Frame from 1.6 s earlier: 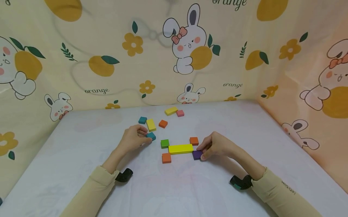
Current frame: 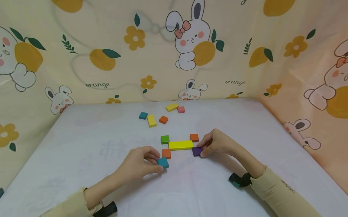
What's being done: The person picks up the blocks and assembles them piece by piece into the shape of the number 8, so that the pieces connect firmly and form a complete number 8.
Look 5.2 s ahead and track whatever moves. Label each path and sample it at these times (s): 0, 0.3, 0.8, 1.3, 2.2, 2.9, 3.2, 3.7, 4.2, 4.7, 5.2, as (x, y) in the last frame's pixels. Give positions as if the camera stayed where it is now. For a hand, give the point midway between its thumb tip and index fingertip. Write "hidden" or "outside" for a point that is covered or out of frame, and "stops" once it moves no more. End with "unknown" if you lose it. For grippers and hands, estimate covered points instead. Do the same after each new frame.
teal square block: (163, 163) (166, 168) (170, 165) stops
left hand: (165, 163) (168, 167) (173, 167) (174, 165) (174, 165) (174, 165) (172, 162) (163, 138) (167, 137) stops

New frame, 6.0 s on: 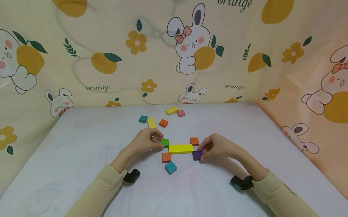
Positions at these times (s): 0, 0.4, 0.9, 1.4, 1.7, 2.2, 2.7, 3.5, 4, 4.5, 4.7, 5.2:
pink square block: (181, 113) (181, 113) (181, 113) (181, 113) (181, 113) (181, 113) (181, 114) (187, 114) (192, 123) (198, 144) (201, 156) (201, 168)
right hand: (203, 155) (202, 140) (195, 114) (188, 111) (185, 111) (185, 112) (186, 113) (192, 114) (197, 124) (202, 145) (206, 156) (206, 166)

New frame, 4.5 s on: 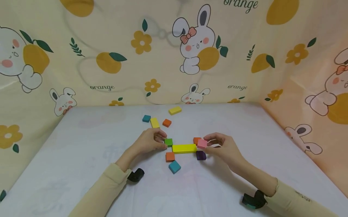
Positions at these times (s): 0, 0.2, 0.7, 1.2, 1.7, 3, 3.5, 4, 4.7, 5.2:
pink square block: (202, 144) (205, 155) (205, 168) (201, 165) stops
right hand: (206, 144) (210, 156) (210, 166) (206, 166) (206, 165) (205, 165) (210, 147) (201, 135) (202, 140) (202, 140)

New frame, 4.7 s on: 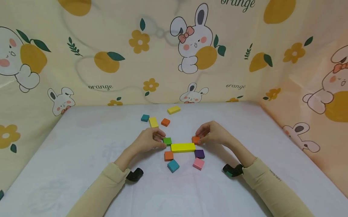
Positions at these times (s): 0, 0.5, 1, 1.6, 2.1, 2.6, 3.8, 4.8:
pale yellow rectangular block: (153, 122) (153, 122) (153, 122) (153, 122) (153, 122) (153, 122) (157, 130) (171, 137)

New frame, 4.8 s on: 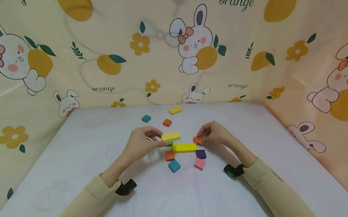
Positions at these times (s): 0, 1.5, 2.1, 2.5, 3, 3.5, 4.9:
pale yellow rectangular block: (171, 137) (187, 170) stops
left hand: (168, 139) (186, 169) (188, 169) (188, 171) (187, 171) (177, 162) (177, 165)
right hand: (202, 140) (202, 140) (202, 139) (202, 139) (202, 139) (200, 139) (204, 160)

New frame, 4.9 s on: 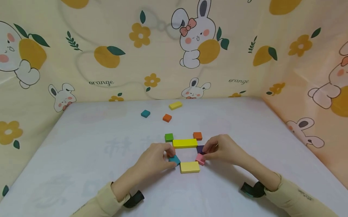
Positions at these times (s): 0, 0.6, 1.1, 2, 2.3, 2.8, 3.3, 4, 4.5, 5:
left hand: (179, 161) (179, 161) (179, 162) (178, 162) (179, 162) (179, 162) (173, 148) (138, 115) (142, 112) (144, 113)
right hand: (206, 156) (204, 160) (205, 161) (209, 152) (208, 135) (201, 133) stops

